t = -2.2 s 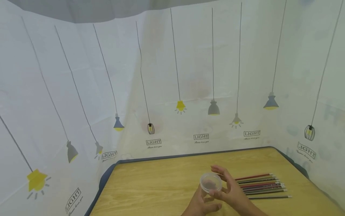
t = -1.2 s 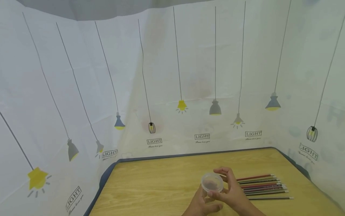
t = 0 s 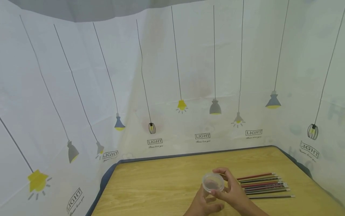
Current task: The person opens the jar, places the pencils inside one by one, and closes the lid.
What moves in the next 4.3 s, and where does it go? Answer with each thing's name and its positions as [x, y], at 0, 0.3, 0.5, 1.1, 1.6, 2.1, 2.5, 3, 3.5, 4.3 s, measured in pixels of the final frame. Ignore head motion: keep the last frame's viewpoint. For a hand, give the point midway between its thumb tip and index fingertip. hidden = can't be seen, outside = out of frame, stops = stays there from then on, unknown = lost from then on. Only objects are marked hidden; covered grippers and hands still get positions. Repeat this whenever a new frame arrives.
translucent round plastic lid: [213, 182] [214, 182] [213, 182] [214, 182] [213, 182] [213, 182] [213, 181] [213, 182] [213, 182] [222, 176]
right hand: [211, 175] [211, 173] [211, 175] [210, 175] [211, 177] [211, 176] [210, 175] [211, 175] [210, 176] [219, 169]

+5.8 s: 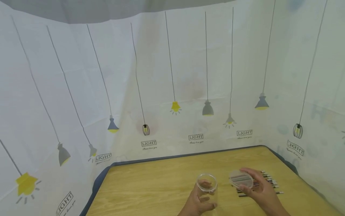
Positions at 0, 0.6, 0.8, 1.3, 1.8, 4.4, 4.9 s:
translucent round plastic lid: [241, 179] [255, 183] [261, 184] [273, 187] [288, 190] [300, 206] hidden
right hand: [237, 171] [251, 177] [255, 178] [267, 180] [281, 183] unknown

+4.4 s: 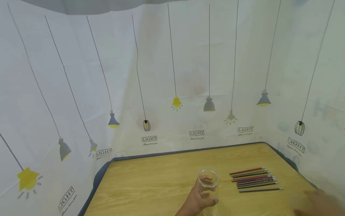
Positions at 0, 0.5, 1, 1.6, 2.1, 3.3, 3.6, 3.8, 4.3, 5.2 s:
dark pencil with white eraser: [261, 190] [261, 190] [261, 190] [258, 189] [257, 188] [255, 189] [254, 184] [251, 181] [241, 171] [225, 152]

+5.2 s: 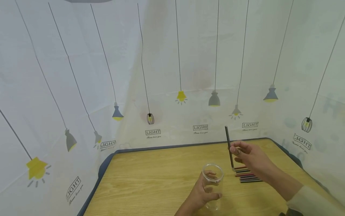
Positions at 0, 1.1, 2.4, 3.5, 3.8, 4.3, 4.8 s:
dark pencil with white eraser: [230, 148] [214, 148] [212, 190] stops
right hand: [226, 147] [212, 146] [217, 145] [222, 148] [227, 151] [237, 154] [249, 157]

